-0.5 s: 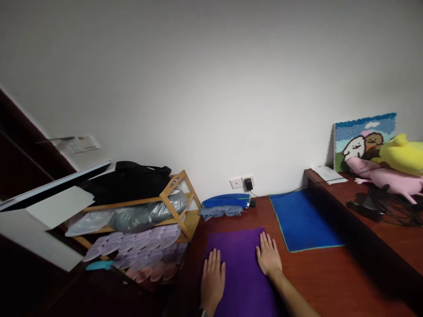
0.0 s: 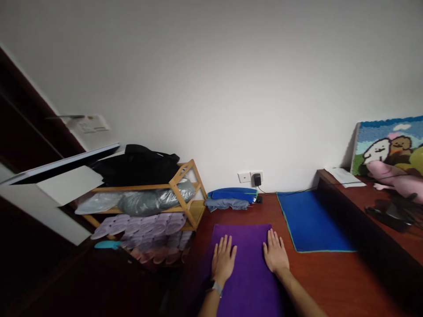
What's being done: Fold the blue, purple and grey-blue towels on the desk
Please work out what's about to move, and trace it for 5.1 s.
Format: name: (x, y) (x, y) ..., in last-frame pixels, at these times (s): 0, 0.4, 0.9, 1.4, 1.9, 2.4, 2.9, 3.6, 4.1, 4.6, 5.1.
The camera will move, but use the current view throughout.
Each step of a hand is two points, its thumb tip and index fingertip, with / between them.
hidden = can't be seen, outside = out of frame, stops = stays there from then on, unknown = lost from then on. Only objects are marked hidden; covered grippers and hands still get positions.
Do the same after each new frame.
purple towel: (246, 268) (242, 265) (243, 261) (244, 262) (241, 263) (239, 257) (243, 256) (242, 266) (243, 272) (240, 273) (237, 272)
left hand: (236, 248)/(232, 237) (224, 249)/(219, 238) (230, 244)/(227, 232) (238, 236)/(234, 227) (223, 237)/(218, 228) (216, 232)/(216, 224) (235, 232)/(233, 223) (221, 251)/(215, 240) (234, 255)/(231, 241) (230, 271)/(224, 255) (223, 274)/(217, 257)
right hand: (265, 243)/(269, 232) (262, 237)/(265, 226) (262, 234)/(266, 223) (263, 234)/(267, 223) unknown

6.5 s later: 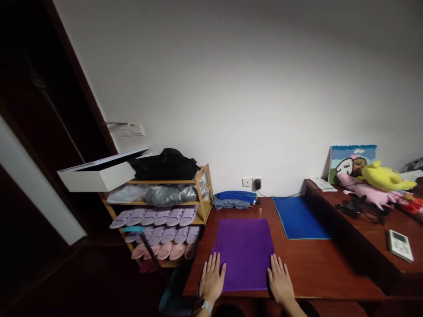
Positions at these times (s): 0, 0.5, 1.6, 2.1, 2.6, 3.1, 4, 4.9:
left hand: (224, 265)/(219, 253) (272, 266)/(269, 252) (225, 275)/(220, 261) (244, 261)/(240, 247) (240, 254)/(235, 243) (228, 254)/(222, 243) (266, 248)/(264, 237) unknown
right hand: (268, 267)/(271, 254) (270, 273)/(267, 257) (269, 260)/(271, 248) (267, 257)/(269, 245) (267, 257)/(269, 245) (265, 248)/(267, 238) (265, 248)/(265, 237) (265, 241)/(267, 233)

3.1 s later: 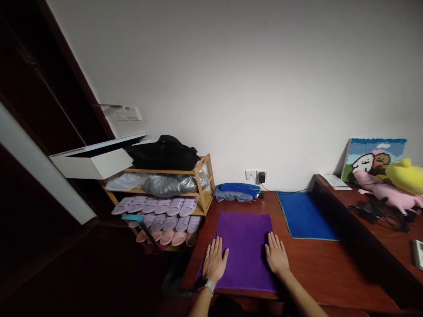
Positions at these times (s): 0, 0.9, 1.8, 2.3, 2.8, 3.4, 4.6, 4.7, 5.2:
left hand: (227, 250)/(222, 237) (268, 247)/(266, 234) unknown
right hand: (267, 246)/(269, 235) (267, 246)/(266, 234) (267, 239)/(269, 230) (264, 233)/(266, 224) (265, 232)/(267, 224) (263, 222)/(266, 214) stops

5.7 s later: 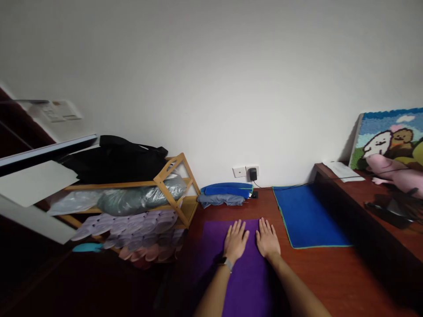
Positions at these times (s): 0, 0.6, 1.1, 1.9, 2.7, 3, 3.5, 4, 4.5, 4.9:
purple towel: (233, 267) (233, 271) (232, 271) (231, 272) (232, 257) (229, 253) (232, 257) (234, 264) (227, 267) (230, 274)
left hand: (247, 232)/(244, 222) (214, 231)/(210, 223) (252, 234)/(250, 223) (249, 233)/(247, 221) (215, 226)/(210, 219) (250, 232)/(248, 222) (213, 240)/(206, 229) (212, 241)/(206, 231) (260, 260)/(257, 244) (206, 271)/(199, 256)
right hand: (258, 232)/(260, 220) (257, 232)/(260, 220) (259, 233)/(260, 221) (257, 233)/(260, 221) (257, 230)/(259, 218) (258, 229)/(259, 218) (257, 230)/(259, 219) (257, 252)/(261, 238) (259, 260)/(260, 243) (259, 258)/(262, 242)

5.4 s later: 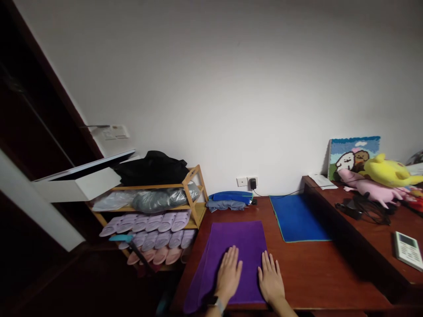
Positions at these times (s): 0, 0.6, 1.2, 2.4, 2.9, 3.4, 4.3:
purple towel: (233, 261) (234, 260) (234, 258) (234, 255) (235, 268) (239, 293) (300, 195)
blue towel with green trim: (297, 218) (297, 218) (297, 218) (299, 228) (298, 233) stops
left hand: (238, 263)/(237, 248) (213, 274)/(208, 260) (210, 275)/(208, 262) unknown
right hand: (259, 269)/(262, 255) (259, 267)/(261, 253) (259, 282)/(259, 265) (283, 260)/(284, 247) unknown

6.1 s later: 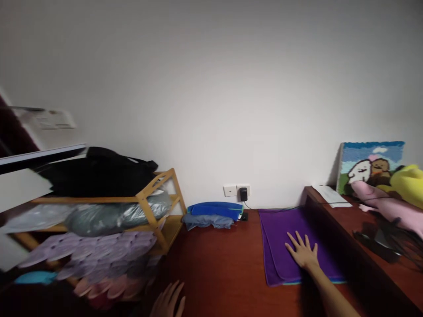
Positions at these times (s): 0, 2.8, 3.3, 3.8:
grey-blue towel: (208, 221) (231, 268) (238, 275) outside
left hand: (182, 298)/(183, 283) (198, 243)/(203, 239) (202, 255)/(204, 251) outside

